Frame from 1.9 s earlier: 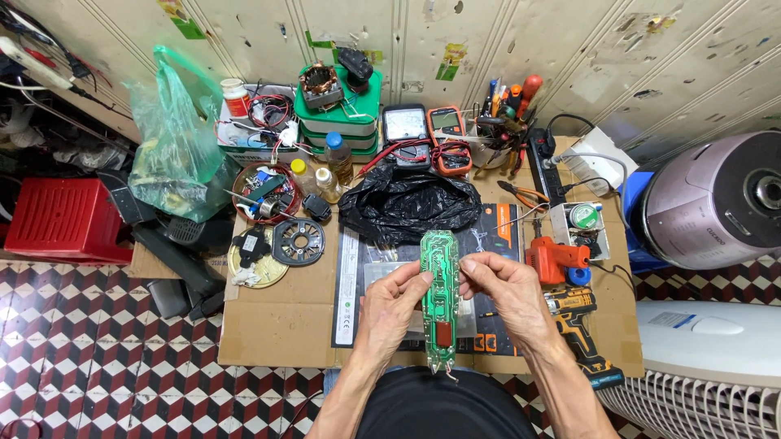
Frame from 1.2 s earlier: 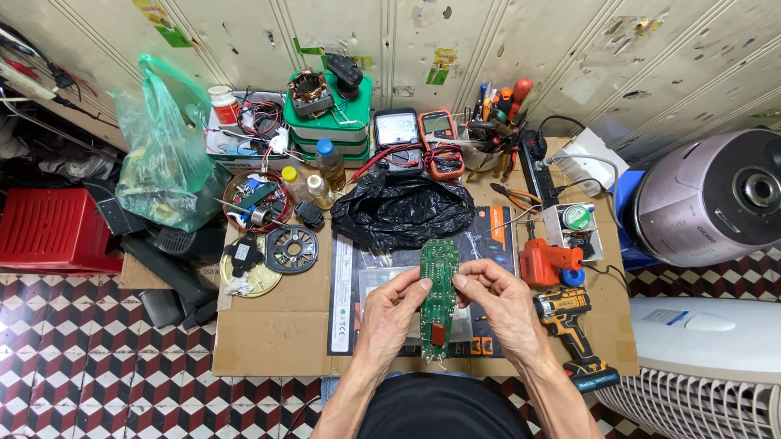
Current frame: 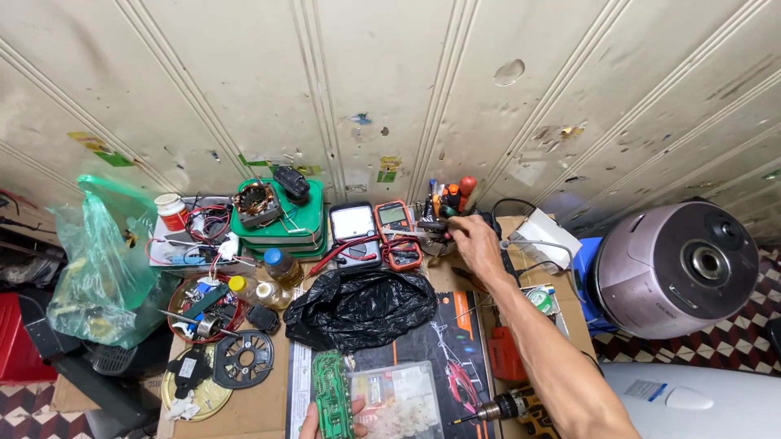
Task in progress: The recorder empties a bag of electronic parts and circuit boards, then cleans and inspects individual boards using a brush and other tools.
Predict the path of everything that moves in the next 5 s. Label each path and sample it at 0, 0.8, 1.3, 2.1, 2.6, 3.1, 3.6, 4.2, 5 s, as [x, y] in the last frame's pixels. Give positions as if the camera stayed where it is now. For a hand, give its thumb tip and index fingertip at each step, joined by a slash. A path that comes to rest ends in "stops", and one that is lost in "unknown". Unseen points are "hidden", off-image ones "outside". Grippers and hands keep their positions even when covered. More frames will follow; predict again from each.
long green circuit board: [333, 402] [328, 417] [347, 429] [359, 422] [351, 428] [365, 431] [362, 429] [363, 430] [333, 418]
orange-handled paintbrush: [439, 227] outside outside [379, 434] [353, 419] [398, 434] [420, 416] [407, 411] outside
left hand: [311, 399]/[339, 390] [310, 400]/[348, 396] [349, 431]/[355, 429] [352, 429]/[351, 434] [348, 433]/[349, 432] [353, 438]/[350, 434] [352, 438]/[350, 435] [351, 437]/[350, 434] [324, 425]/[340, 412]
right hand: [454, 230]/[451, 219] [427, 438]/[416, 436] outside [378, 434]/[374, 419] [352, 429]/[352, 414] [386, 437]/outside [409, 410]/[406, 416] [391, 415]/[386, 411] outside/[427, 438]

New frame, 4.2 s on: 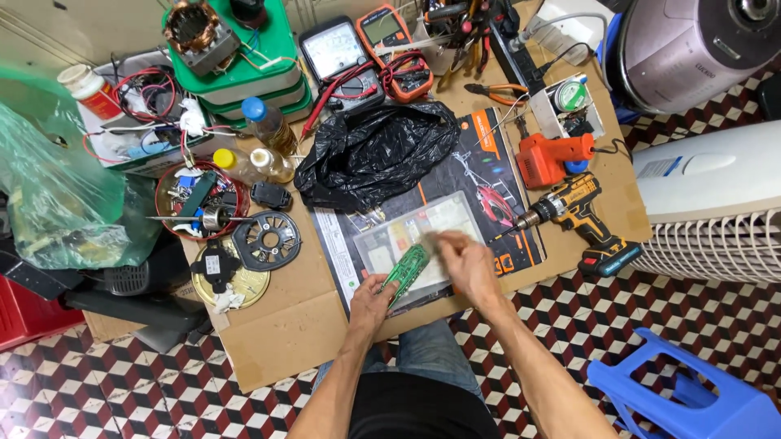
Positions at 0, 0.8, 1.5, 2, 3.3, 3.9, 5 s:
long green circuit board: [404, 274] [385, 265] [385, 284] [377, 251] [377, 258] [383, 249] [378, 260]
orange-handled paintbrush: [448, 244] [504, 282] [444, 286] [395, 374] [464, 318] [426, 355] [432, 256]
left hand: [396, 283]/[392, 281] [379, 272]/[390, 258] [364, 283]/[386, 277] [353, 257]/[373, 234] [349, 259]/[389, 241] [359, 250]/[388, 227] [350, 263]/[387, 240]
right hand: [434, 251]/[426, 251] [498, 267]/[492, 253] [428, 268]/[419, 265] [398, 334]/[391, 319] [467, 282]/[455, 272] [440, 311]/[429, 313] [439, 256]/[428, 230]

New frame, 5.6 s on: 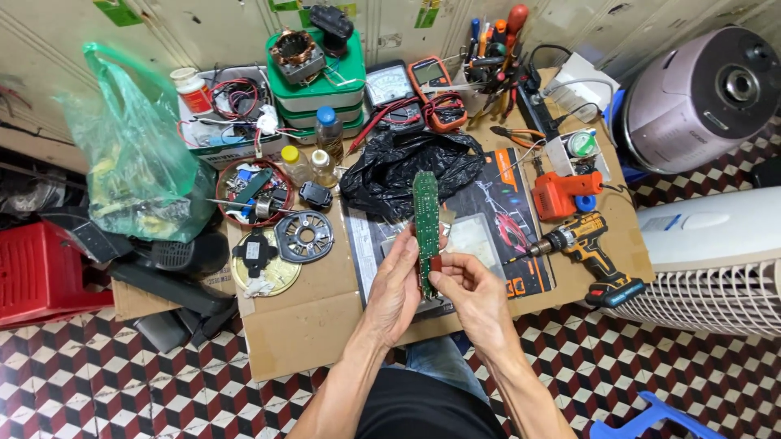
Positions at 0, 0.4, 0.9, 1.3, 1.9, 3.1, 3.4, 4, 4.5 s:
long green circuit board: [427, 232] [421, 251] [455, 285] [457, 273] [450, 272] [465, 283] [466, 284] [465, 288] [459, 290]
left hand: [412, 240]/[427, 219] [434, 259]/[436, 242] [442, 313]/[455, 272] [466, 299]/[436, 238] [456, 299]/[440, 241] [472, 311]/[460, 255] [474, 312]/[460, 256] [474, 317]/[460, 261] [479, 316]/[455, 263]
right hand: [434, 275]/[434, 261] [461, 268]/[465, 253] [486, 260]/[481, 241] [480, 267]/[480, 244] [476, 267]/[466, 250] [498, 270]/[487, 259] [499, 269]/[487, 262] stops

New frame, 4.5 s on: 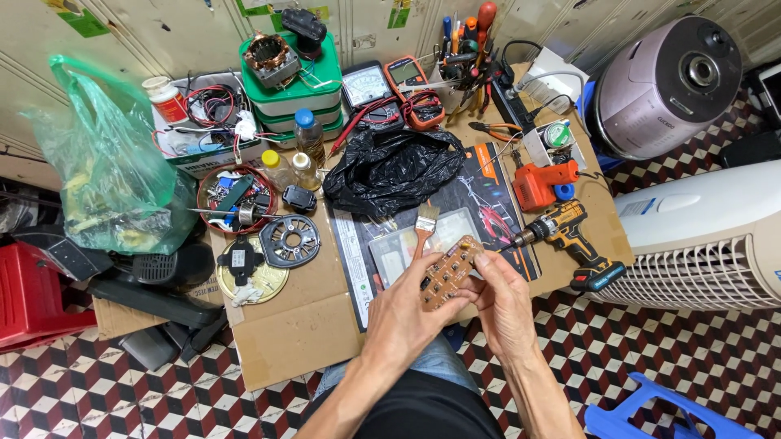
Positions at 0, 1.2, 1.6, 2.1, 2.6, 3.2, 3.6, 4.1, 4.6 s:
long green circuit board: [444, 280] [426, 296] [432, 289] [426, 287] [431, 285] [435, 290] [440, 272] [433, 269] [427, 249]
left hand: [465, 304]/[439, 254] [425, 276]/[429, 262] [433, 282]/[431, 261] [409, 296]/[412, 276] [411, 295]/[414, 280] [412, 295]/[415, 280] [407, 299]/[413, 283] [405, 291]/[413, 275] [446, 274]/[459, 271]
right hand: [481, 258]/[468, 256] [466, 257]/[448, 257] [470, 263]/[453, 263] [473, 267]/[458, 263] [479, 269]/[468, 260] [491, 269]/[478, 259] [503, 262]/[484, 253] [505, 263]/[486, 254] [505, 269]/[490, 257]

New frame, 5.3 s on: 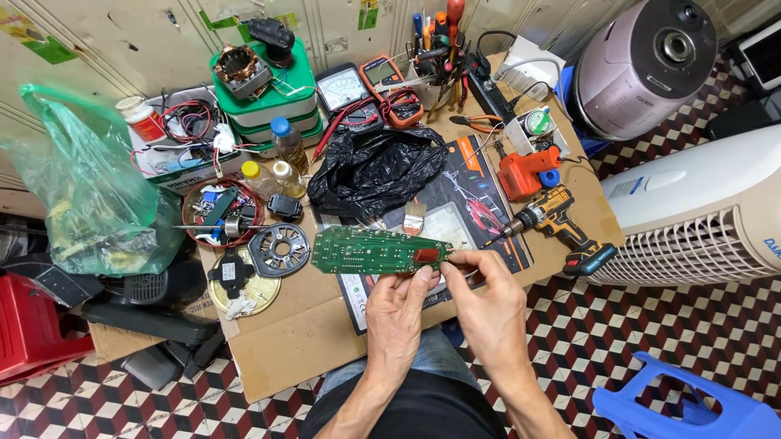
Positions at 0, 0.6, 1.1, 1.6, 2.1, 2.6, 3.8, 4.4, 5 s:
left hand: [424, 274]/[427, 259] [417, 260]/[428, 252] [419, 262]/[426, 249] [424, 268]/[426, 256] [421, 266]/[427, 254] [431, 272]/[435, 256] [425, 254]/[431, 242] [424, 254]/[427, 240] [431, 258]/[437, 242]
right hand: [448, 268]/[453, 256] [468, 258]/[464, 252] [469, 259]/[474, 250] [452, 274]/[456, 257] [456, 273]/[461, 262] [464, 267]/[457, 258] [462, 259]/[460, 250] [457, 263]/[455, 244] [466, 254]/[460, 245]

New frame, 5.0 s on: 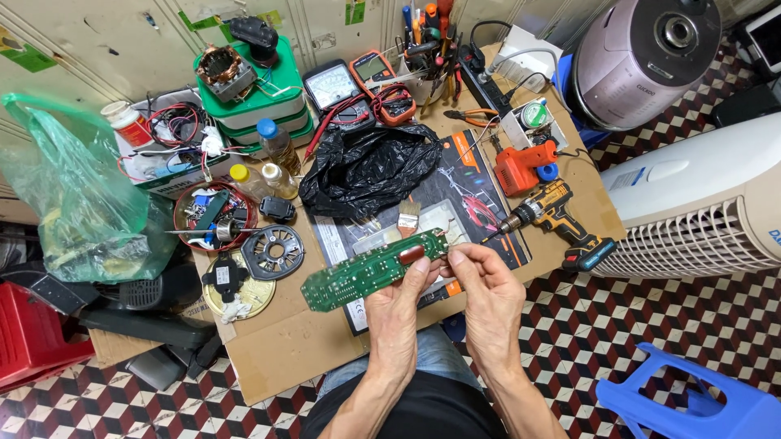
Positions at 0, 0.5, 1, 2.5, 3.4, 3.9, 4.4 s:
long green circuit board: [375, 270] [379, 258] [381, 237] [349, 232] [364, 227] [389, 239] [373, 236]
left hand: [421, 262]/[428, 245] [423, 257]/[434, 250] [378, 238]/[392, 214] [363, 209]/[380, 202] [379, 214]/[397, 230] [380, 220]/[423, 223] [341, 216]/[403, 204]
right hand: [458, 257]/[452, 247] [461, 257]/[452, 252] [452, 260]/[441, 261] [428, 277]/[432, 268] [411, 295]/[407, 281] [402, 299]/[401, 296] [414, 296]/[408, 297]

